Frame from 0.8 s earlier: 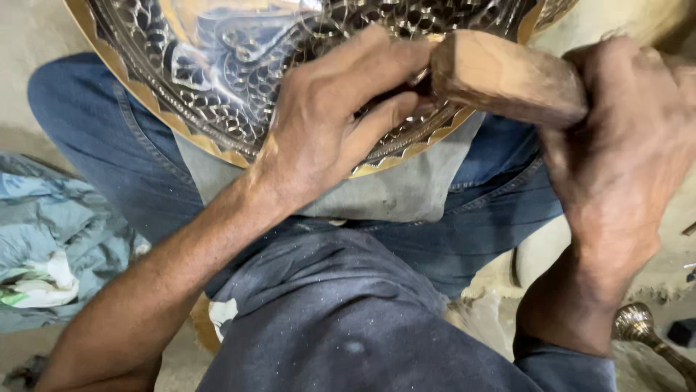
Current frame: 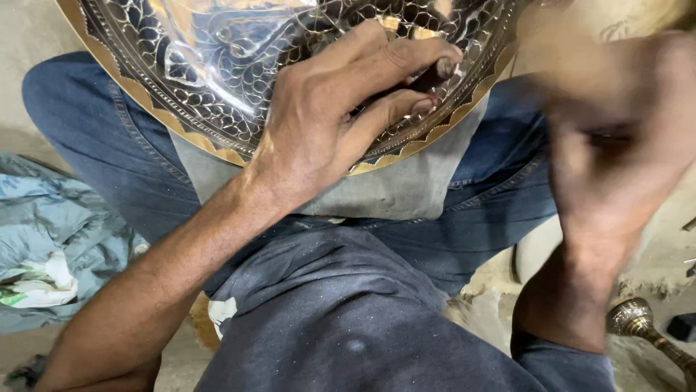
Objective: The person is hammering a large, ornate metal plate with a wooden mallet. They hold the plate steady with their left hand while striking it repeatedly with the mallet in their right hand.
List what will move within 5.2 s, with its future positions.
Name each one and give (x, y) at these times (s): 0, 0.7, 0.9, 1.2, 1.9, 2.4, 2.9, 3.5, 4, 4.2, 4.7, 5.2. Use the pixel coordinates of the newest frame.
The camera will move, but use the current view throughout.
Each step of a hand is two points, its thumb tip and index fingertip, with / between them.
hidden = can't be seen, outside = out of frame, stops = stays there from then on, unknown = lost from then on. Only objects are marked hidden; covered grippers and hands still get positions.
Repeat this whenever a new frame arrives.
wooden block mallet: (587, 71) (552, 88) (542, 91) (629, 99) (557, 104) (564, 88) (525, 81) (526, 80) (509, 90) (502, 90) (625, 82) (544, 104)
small metal chisel: (434, 76) (434, 81) (436, 80) (433, 82) (434, 88) (434, 91) (406, 84) (403, 87) (397, 92) (397, 95) (403, 89) (404, 93)
left hand: (416, 103)/(432, 59) (414, 106)/(433, 59) (418, 109)/(445, 57) (414, 109)/(438, 60) (407, 117)/(433, 70) (410, 119)/(434, 69) (397, 111)/(398, 68) (392, 115)/(396, 68) (394, 116)/(394, 71) (390, 117)/(396, 75) (392, 117)/(397, 67) (393, 121)/(401, 75)
right hand: (562, 78)/(617, 56) (558, 106)/(590, 80) (557, 108)/(575, 93) (552, 106)/(576, 88) (540, 128)/(565, 104) (528, 130)/(568, 120) (541, 126)/(578, 89) (528, 122)/(584, 85) (527, 117)/(555, 101) (545, 124)/(554, 109) (592, 94)/(595, 80) (528, 127)/(579, 85)

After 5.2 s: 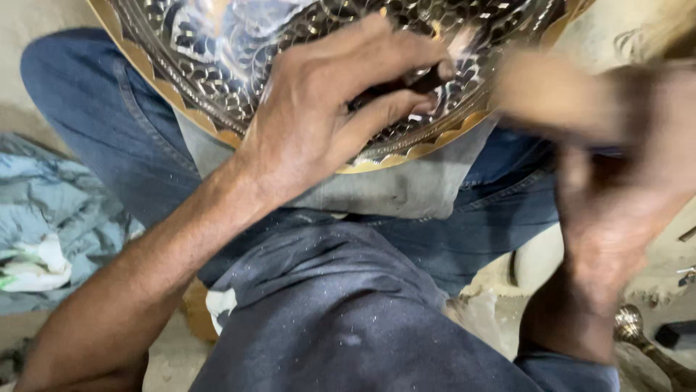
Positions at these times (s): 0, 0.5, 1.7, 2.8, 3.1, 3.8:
wooden block mallet: (576, 98) (639, 103) (565, 41) (640, 41) (511, 84) (567, 49)
small metal chisel: (433, 78) (432, 84) (390, 75) (387, 75) (379, 83) (392, 82)
left hand: (418, 108)/(432, 58) (420, 112)/(435, 58) (388, 103)/(382, 66) (393, 99)/(384, 68) (390, 103)/(383, 63) (390, 106)/(384, 70)
right hand: (557, 122)/(616, 79) (573, 140)/(610, 118) (587, 71)/(629, 25) (584, 107)/(617, 60) (575, 112)/(617, 55) (558, 133)/(579, 80)

